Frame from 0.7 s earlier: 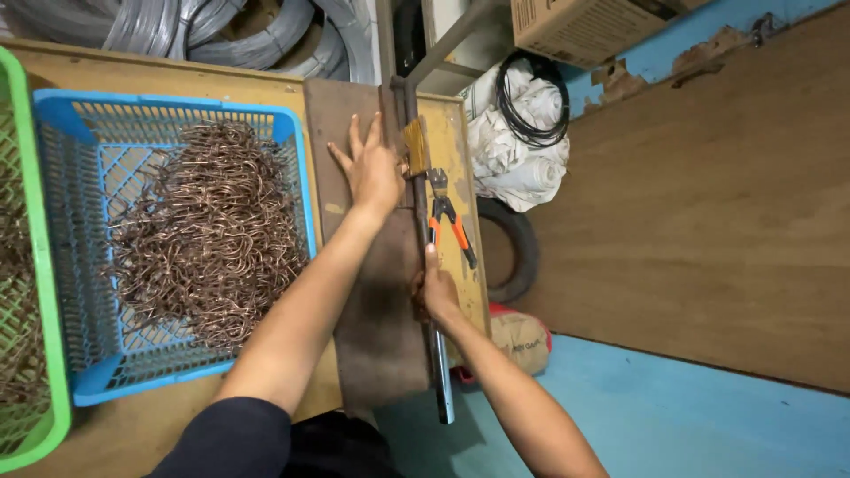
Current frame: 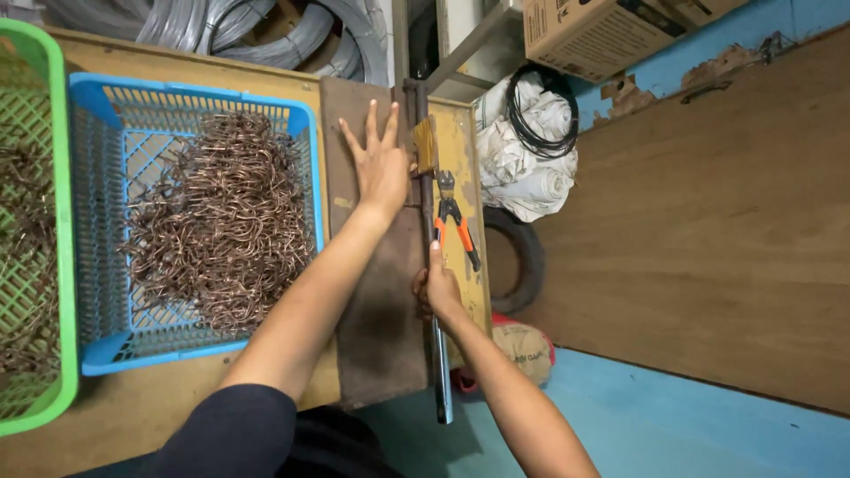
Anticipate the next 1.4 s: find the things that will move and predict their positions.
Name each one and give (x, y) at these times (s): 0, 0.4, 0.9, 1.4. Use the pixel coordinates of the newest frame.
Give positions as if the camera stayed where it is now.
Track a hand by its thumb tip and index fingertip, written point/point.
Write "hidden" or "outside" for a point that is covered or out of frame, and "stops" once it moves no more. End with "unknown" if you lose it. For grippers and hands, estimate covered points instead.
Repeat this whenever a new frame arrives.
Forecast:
long metal bender lever: (432, 260) (432, 264) (459, 268) (472, 269)
small copper wire hook: (413, 169) (414, 174) (419, 181) (418, 216)
left hand: (404, 163)/(411, 166) (407, 160)/(408, 168) (416, 176)/(418, 179) (397, 224)/(398, 217)
right hand: (435, 242)/(411, 295) (435, 250)/(418, 286) (486, 236)/(458, 274) (500, 234)/(467, 270)

